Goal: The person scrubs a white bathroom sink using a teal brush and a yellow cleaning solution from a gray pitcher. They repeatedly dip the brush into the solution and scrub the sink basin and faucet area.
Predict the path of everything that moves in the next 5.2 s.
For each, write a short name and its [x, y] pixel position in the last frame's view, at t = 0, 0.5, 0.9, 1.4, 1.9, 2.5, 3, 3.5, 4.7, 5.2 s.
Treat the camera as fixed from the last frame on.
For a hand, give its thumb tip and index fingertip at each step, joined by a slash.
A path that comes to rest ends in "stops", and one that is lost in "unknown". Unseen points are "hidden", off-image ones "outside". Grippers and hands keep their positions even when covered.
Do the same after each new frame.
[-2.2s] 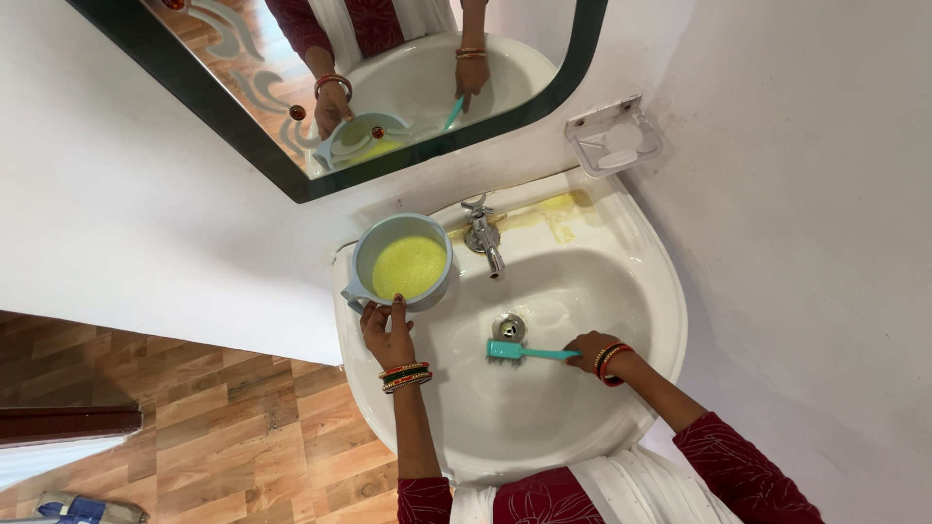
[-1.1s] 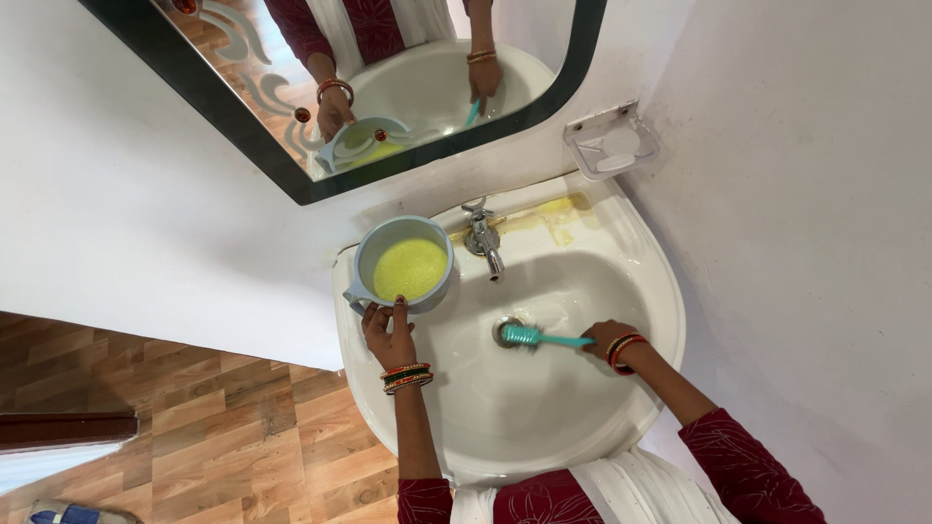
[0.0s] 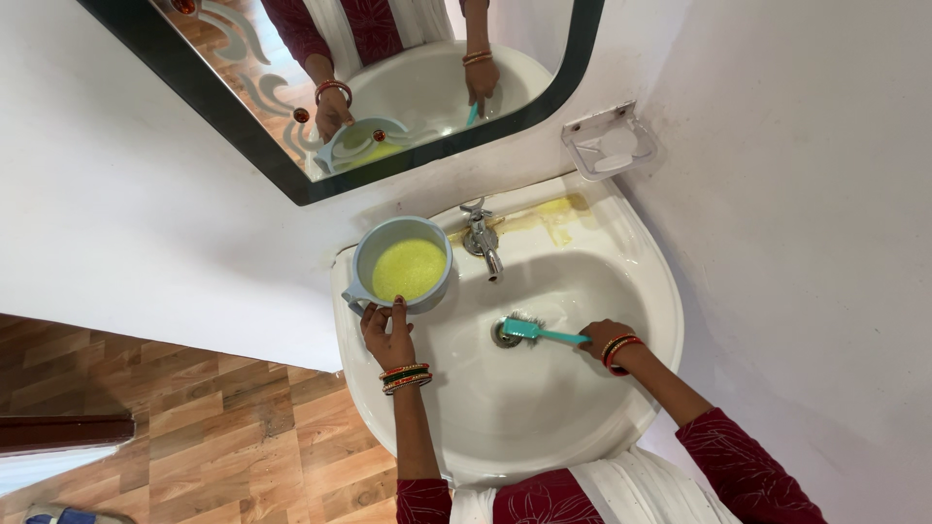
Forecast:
teal scrub brush: [548, 335] [511, 369] [512, 349] [513, 342] [525, 334] [504, 363] [559, 316] [506, 352] [510, 367] [543, 323]
right hand: [579, 347]/[583, 344] [546, 376]/[543, 369] [539, 361]/[543, 357] [542, 353]/[545, 349] [553, 346]/[558, 343] [535, 373]/[535, 363] [589, 328]/[592, 320] [536, 367]/[537, 357] [543, 375]/[540, 366] [572, 337]/[578, 337]

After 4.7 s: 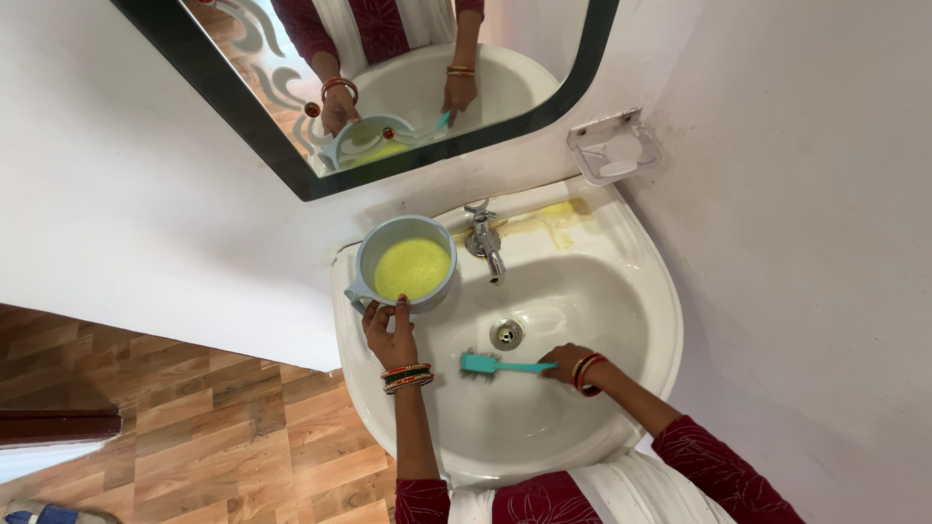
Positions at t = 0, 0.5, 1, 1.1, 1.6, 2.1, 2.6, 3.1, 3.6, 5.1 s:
teal scrub brush: [508, 367] [542, 324] [515, 362] [527, 352] [517, 349] [542, 335] [524, 343] [550, 324] [539, 343] [525, 343]
right hand: [541, 375]/[538, 367] [571, 338]/[576, 338] [549, 370]/[545, 363] [559, 360]/[556, 354] [546, 361]/[546, 352] [574, 346]/[574, 342] [551, 357]/[554, 349] [579, 337]/[583, 333] [569, 354]/[569, 349] [552, 358]/[554, 346]

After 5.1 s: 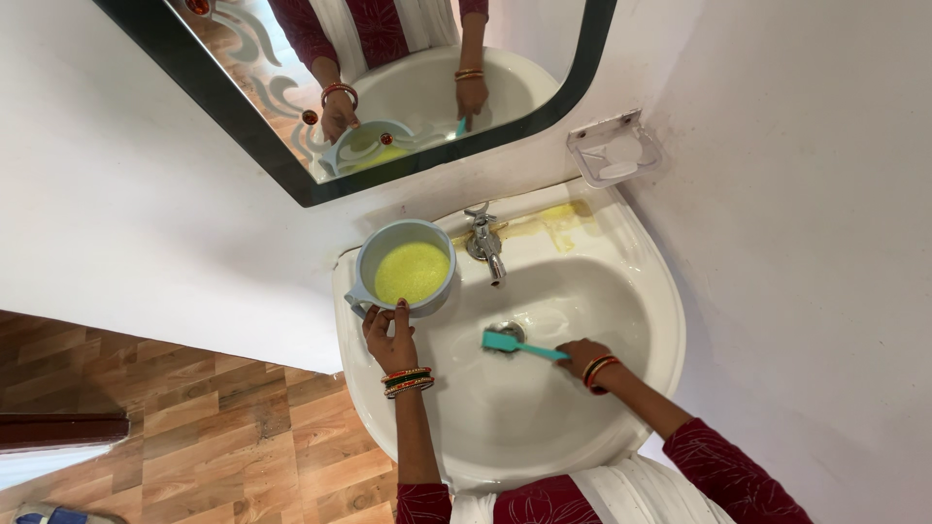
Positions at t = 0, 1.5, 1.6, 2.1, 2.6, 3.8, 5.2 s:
teal scrub brush: [527, 348] [520, 342] [508, 346] [534, 337] [527, 373] [500, 360] [567, 318]
right hand: [555, 363]/[557, 351] [546, 356]/[549, 350] [536, 363]/[539, 355] [563, 351]/[565, 346] [562, 382]/[561, 374] [528, 375]/[531, 365] [597, 328]/[591, 308]

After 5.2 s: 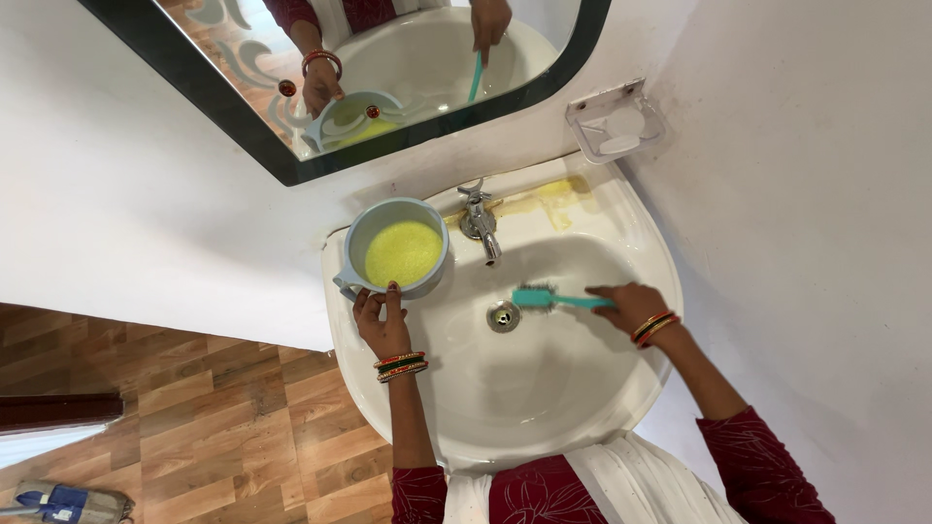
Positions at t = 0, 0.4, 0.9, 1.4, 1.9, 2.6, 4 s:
teal scrub brush: [564, 300] [558, 237] [530, 229] [527, 226] [597, 202] [575, 213] [516, 235]
right hand: [594, 310]/[588, 290] [586, 261]/[589, 246] [561, 251]/[558, 239] [559, 245]/[555, 236] [618, 223]/[616, 220] [601, 237]/[600, 228] [543, 265]/[542, 252]

